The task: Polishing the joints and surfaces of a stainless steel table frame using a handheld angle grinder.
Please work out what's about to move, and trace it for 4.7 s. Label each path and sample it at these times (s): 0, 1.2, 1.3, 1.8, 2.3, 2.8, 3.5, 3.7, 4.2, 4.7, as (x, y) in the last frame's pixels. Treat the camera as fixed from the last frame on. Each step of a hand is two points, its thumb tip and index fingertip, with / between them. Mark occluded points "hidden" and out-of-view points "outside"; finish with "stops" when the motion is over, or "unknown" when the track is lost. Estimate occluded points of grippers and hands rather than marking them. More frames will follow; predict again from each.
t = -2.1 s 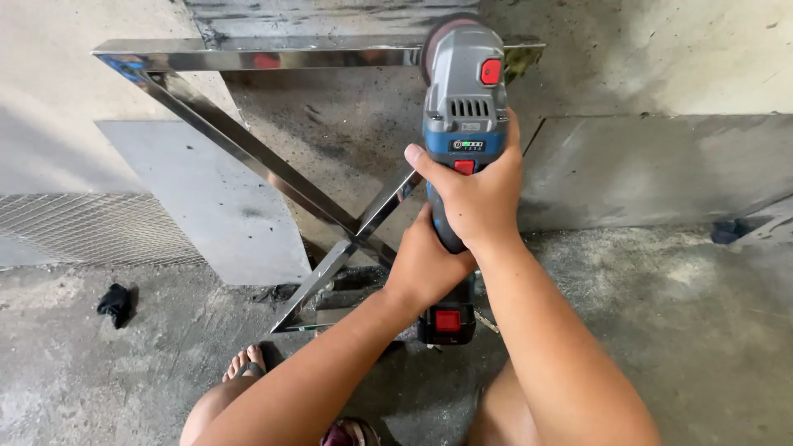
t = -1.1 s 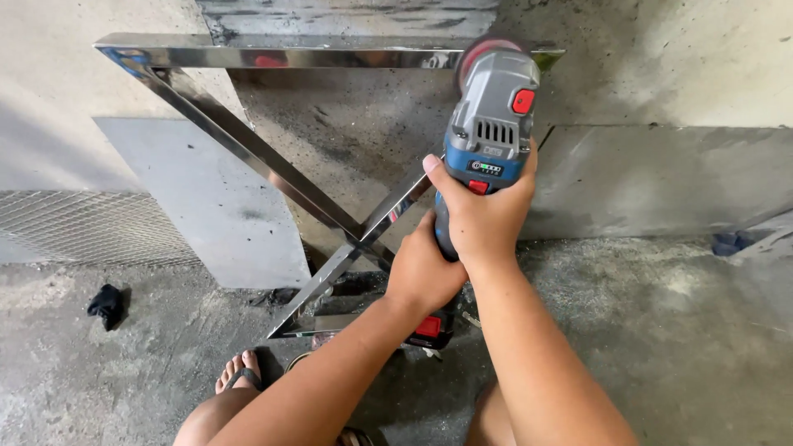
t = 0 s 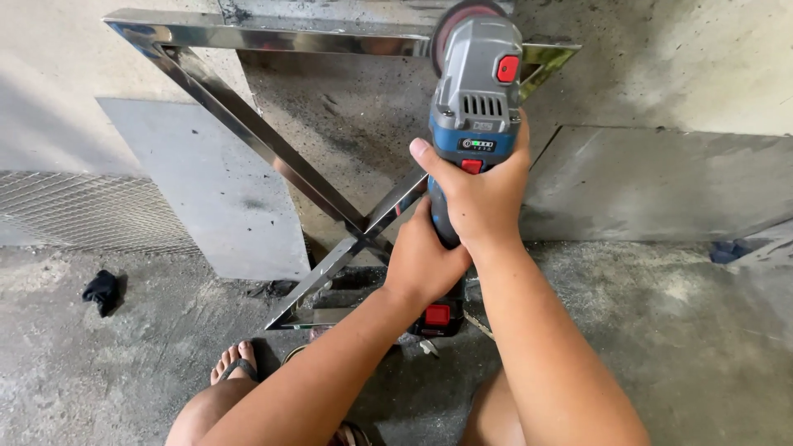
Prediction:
blue and grey cordless angle grinder: (472, 160) (464, 172) (462, 174) (471, 172) (468, 180) (457, 185) (456, 186) (458, 189) (475, 192) (501, 187)
left hand: (484, 232)/(453, 213) (487, 237)/(457, 226) (489, 240)/(458, 229) (487, 240)/(455, 228) (482, 245)/(450, 232) (482, 243)/(451, 234) (481, 242)/(450, 232) (482, 247)/(448, 234) (487, 254)/(450, 234) (498, 258)/(456, 225)
right hand: (428, 140)/(483, 105) (410, 159)/(475, 112) (407, 161)/(473, 113) (417, 156)/(480, 115) (417, 162)/(482, 123) (405, 173)/(463, 127) (403, 175)/(464, 127) (404, 177)/(465, 130) (425, 177)/(482, 139) (448, 164)/(511, 139)

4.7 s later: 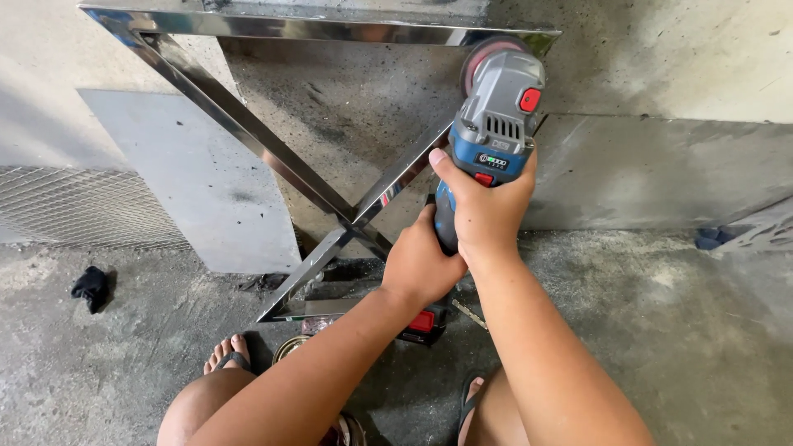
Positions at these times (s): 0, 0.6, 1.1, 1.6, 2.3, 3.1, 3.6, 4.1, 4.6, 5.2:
blue and grey cordless angle grinder: (484, 173) (489, 170) (507, 170) (514, 162) (520, 161) (520, 159) (500, 149) (464, 154) (456, 153) (458, 161)
left hand: (482, 243)/(443, 213) (478, 243)/(440, 205) (473, 244)/(444, 201) (482, 240)/(449, 199) (485, 236)/(453, 197) (492, 232)/(458, 200) (492, 227)/(447, 194) (481, 221)/(447, 207) (484, 221)/(450, 210) (483, 223)/(450, 215)
right hand: (432, 151)/(493, 125) (437, 143)/(505, 127) (460, 134)/(511, 128) (465, 130)/(514, 123) (472, 129)/(520, 124) (471, 126)/(526, 120) (445, 127)/(501, 103) (410, 141)/(472, 97) (402, 144)/(465, 96) (404, 147)/(468, 100)

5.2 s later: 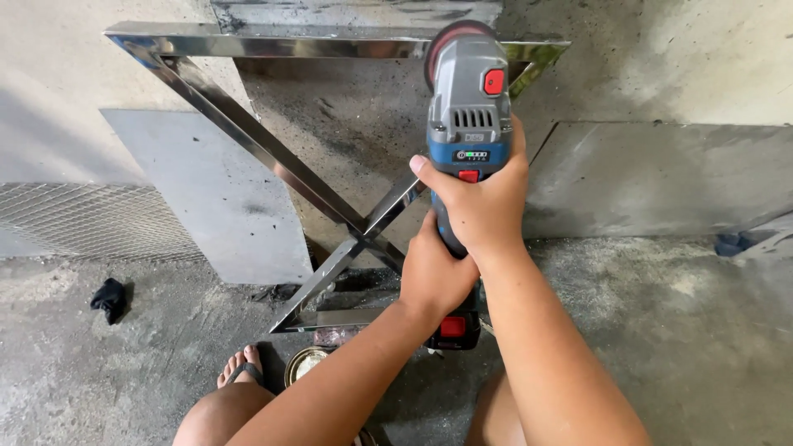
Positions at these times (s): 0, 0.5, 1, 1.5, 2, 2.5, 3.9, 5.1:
blue and grey cordless angle grinder: (470, 171) (455, 178) (453, 180) (463, 181) (475, 188) (509, 184) (546, 167) (544, 180)
left hand: (496, 233)/(462, 225) (490, 238)/(458, 232) (487, 238)/(456, 235) (489, 241)/(457, 232) (493, 248)/(448, 229) (497, 252)/(459, 220) (516, 242)/(478, 204) (513, 252)/(478, 213)
right hand: (415, 158)/(479, 110) (409, 170)/(466, 116) (405, 170)/(464, 117) (412, 172)/(471, 122) (425, 175)/(483, 132) (459, 159)/(521, 138) (496, 136)/(547, 127) (495, 146)/(546, 143)

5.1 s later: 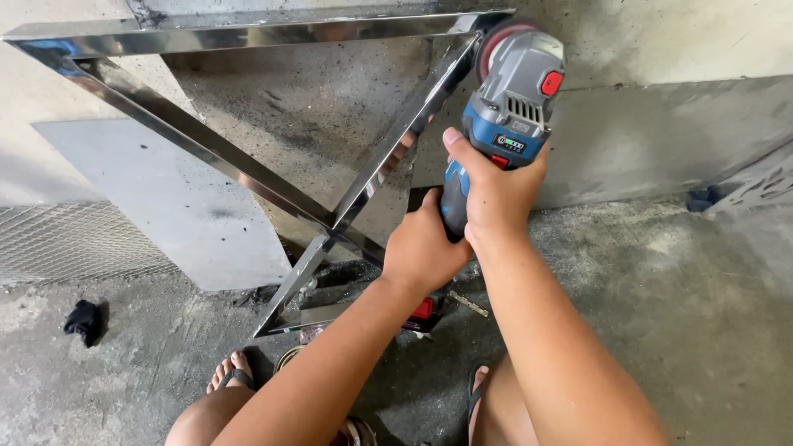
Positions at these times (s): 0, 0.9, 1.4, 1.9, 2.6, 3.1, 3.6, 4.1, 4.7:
blue and grey cordless angle grinder: (501, 156) (497, 156) (492, 161) (491, 164) (487, 161) (502, 147) (513, 131) (509, 133) (494, 135)
left hand: (477, 232)/(441, 196) (481, 234)/(441, 200) (477, 235)/(437, 201) (480, 239)/(438, 207) (482, 238)/(439, 206) (484, 224)/(444, 190) (491, 214)/(452, 179) (500, 218)/(456, 187) (506, 213)/(451, 188)
right hand: (445, 126)/(497, 118) (442, 135)/(489, 120) (439, 135)/(494, 118) (435, 142)/(485, 126) (426, 141)/(482, 122) (448, 117)/(499, 107) (461, 100)/(511, 94) (449, 106)/(499, 99) (425, 117)/(487, 89)

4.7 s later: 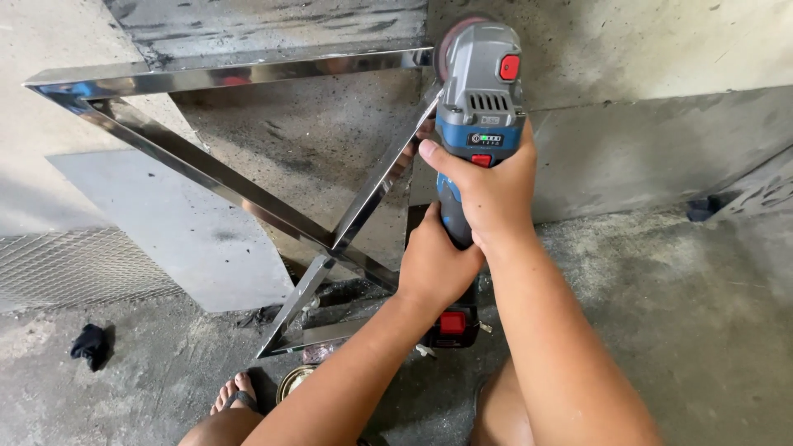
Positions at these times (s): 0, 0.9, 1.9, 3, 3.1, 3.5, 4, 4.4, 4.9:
blue and grey cordless angle grinder: (482, 155) (439, 165) (413, 180) (406, 181) (401, 186) (406, 193) (399, 186) (412, 191) (414, 192)
left hand: (497, 229)/(445, 205) (467, 229)/(431, 220) (449, 234)/(423, 232) (440, 240)/(415, 241) (437, 241)/(412, 242) (443, 251)/(418, 250) (435, 244)/(408, 241) (443, 246)/(414, 242) (447, 244)/(416, 238)
right hand: (415, 141)/(473, 113) (380, 160)/(437, 114) (358, 176)/(413, 122) (351, 183)/(401, 126) (349, 187)/(396, 130) (352, 197)/(396, 142) (344, 187)/(392, 131) (359, 190)/(407, 137) (364, 189)/(411, 138)

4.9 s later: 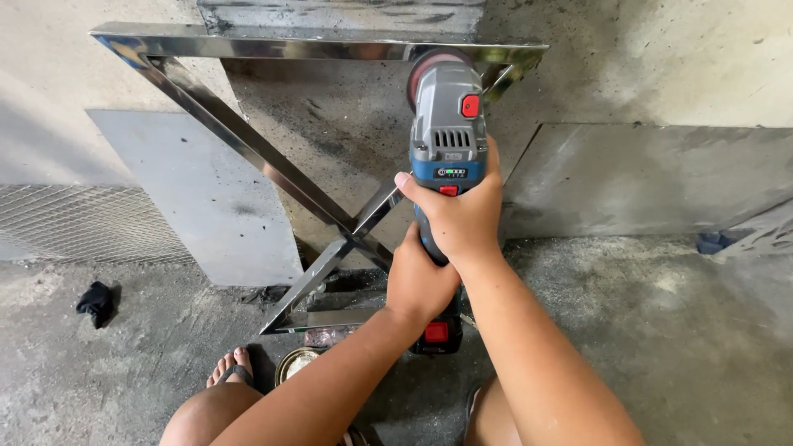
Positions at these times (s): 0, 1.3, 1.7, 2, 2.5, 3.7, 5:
blue and grey cordless angle grinder: (450, 186) (472, 174) (470, 180) (475, 169) (492, 171) (508, 166) (511, 166)
left hand: (477, 240)/(442, 232) (484, 240)/(446, 226) (483, 243)/(443, 223) (486, 243)/(450, 221) (493, 246)/(449, 217) (493, 247)/(453, 210) (502, 246)/(459, 211)
right hand: (402, 177)/(454, 133) (423, 163)/(473, 129) (422, 165)/(474, 134) (424, 156)/(482, 125) (438, 150)/(494, 130) (452, 145)/(506, 128) (450, 147)/(503, 125)

